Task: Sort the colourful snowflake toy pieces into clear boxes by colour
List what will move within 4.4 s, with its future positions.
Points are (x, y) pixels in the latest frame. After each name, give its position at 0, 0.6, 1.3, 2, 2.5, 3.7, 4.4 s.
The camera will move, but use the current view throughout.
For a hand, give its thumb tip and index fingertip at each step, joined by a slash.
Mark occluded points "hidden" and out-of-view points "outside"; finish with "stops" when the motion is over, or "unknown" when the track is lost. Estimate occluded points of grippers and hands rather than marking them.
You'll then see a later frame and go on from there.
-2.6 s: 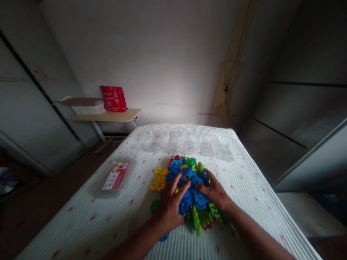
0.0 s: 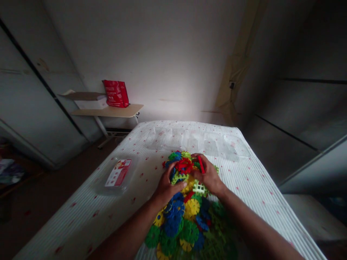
pile of colourful snowflake toy pieces: (185, 199) (192, 201) (190, 203) (191, 204) (196, 202) (189, 205) (197, 209)
left hand: (185, 182)/(180, 163) (208, 184)/(203, 163) (180, 191)/(182, 169) (196, 183)/(194, 172) (193, 198)/(202, 199) (185, 156)/(183, 152) (215, 177)/(219, 174)
right hand: (192, 172)/(192, 158) (203, 162)/(206, 155) (186, 200)/(186, 168) (200, 173)/(200, 170) (209, 174)/(209, 170) (182, 172)/(181, 150) (216, 182)/(211, 163)

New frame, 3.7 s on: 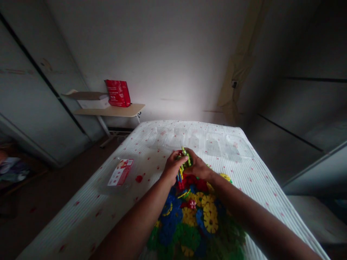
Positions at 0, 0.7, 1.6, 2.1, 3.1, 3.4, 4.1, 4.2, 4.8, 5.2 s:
pile of colourful snowflake toy pieces: (191, 206) (200, 210) (195, 210) (193, 203) (197, 202) (197, 202) (196, 190) (196, 189) (199, 188) (200, 193)
left hand: (187, 156)/(185, 152) (218, 178)/(222, 175) (170, 191)/(168, 176) (185, 187)/(183, 174) (218, 181)/(222, 176) (205, 194)/(209, 179) (185, 238)/(191, 201) (182, 223)/(192, 193) (204, 191)/(205, 172) (203, 187)/(207, 177)
right hand: (184, 172)/(183, 150) (218, 182)/(213, 164) (224, 243)/(230, 204) (200, 225)/(206, 191) (216, 186)/(216, 176) (223, 186)/(229, 172) (202, 232)/(203, 198) (201, 221)/(202, 191) (214, 188)/(215, 165) (212, 169)/(214, 151)

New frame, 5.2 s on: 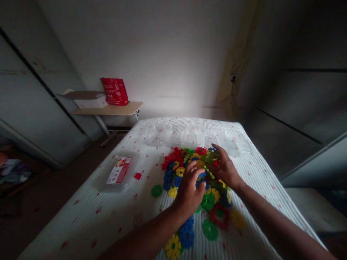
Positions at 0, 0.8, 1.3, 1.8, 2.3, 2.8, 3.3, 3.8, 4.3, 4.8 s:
left hand: (200, 183)/(204, 172) (182, 243)/(178, 198) (190, 213)/(189, 187) (183, 200)/(186, 190) (180, 226)/(176, 178) (187, 215)/(187, 175) (184, 193)/(187, 170) (185, 164)/(187, 165) (173, 175)/(174, 166) (175, 229)/(178, 191)
right hand: (210, 164)/(211, 147) (191, 169)/(187, 163) (195, 158)/(195, 157) (197, 164)/(198, 160) (227, 189)/(224, 178) (215, 205)/(211, 175) (204, 192)/(197, 163) (195, 164)/(197, 147) (193, 175)/(188, 158) (209, 217)/(201, 185)

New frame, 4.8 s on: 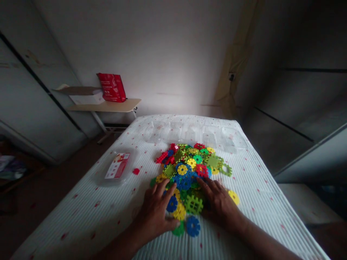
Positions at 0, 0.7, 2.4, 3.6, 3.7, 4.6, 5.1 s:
pile of colourful snowflake toy pieces: (191, 182) (187, 179) (189, 183) (187, 185) (187, 185) (188, 189) (189, 189)
left hand: (172, 221)/(176, 186) (186, 180)/(181, 162) (171, 159)/(165, 152) (171, 149)/(168, 147) (172, 148)/(169, 146) (185, 151)/(184, 146) (193, 158)/(191, 141)
right hand: (205, 210)/(198, 180) (187, 176)/(184, 159) (210, 159)/(211, 154) (197, 149)/(202, 145) (194, 149)/(201, 144) unknown

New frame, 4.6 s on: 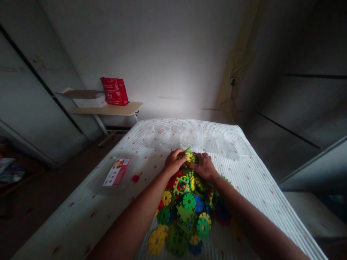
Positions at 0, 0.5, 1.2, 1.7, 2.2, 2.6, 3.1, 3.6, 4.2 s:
pile of colourful snowflake toy pieces: (189, 199) (191, 200) (194, 205) (198, 204) (197, 202) (199, 202) (198, 200) (196, 200) (194, 201)
left hand: (186, 157)/(185, 152) (194, 165)/(193, 147) (220, 210)/(237, 184) (191, 259)/(195, 204) (199, 249)/(203, 216) (191, 210)/(202, 193) (200, 201)/(193, 171) (193, 218)/(185, 183) (200, 259)/(202, 215)

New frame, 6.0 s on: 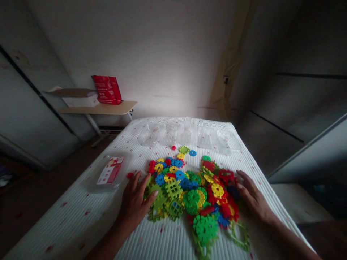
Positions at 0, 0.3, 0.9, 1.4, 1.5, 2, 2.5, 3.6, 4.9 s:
pile of colourful snowflake toy pieces: (192, 195) (190, 196) (186, 196) (184, 194) (184, 195) (182, 196) (182, 196) (189, 203) (190, 189)
left hand: (152, 190)/(149, 176) (161, 189)/(159, 175) (157, 176)/(157, 164) (163, 169)/(162, 160) (163, 166)/(164, 162) (168, 158)/(170, 149) (168, 161)/(172, 151) (174, 217)/(184, 199) (184, 185)/(186, 168)
right hand: (238, 186)/(237, 173) (217, 183)/(217, 169) (206, 160)/(202, 155) (186, 164)/(182, 159) (185, 159)/(181, 160) (172, 158)/(172, 149) (173, 163)/(169, 157) (214, 204)/(205, 184) (200, 180)/(192, 171)

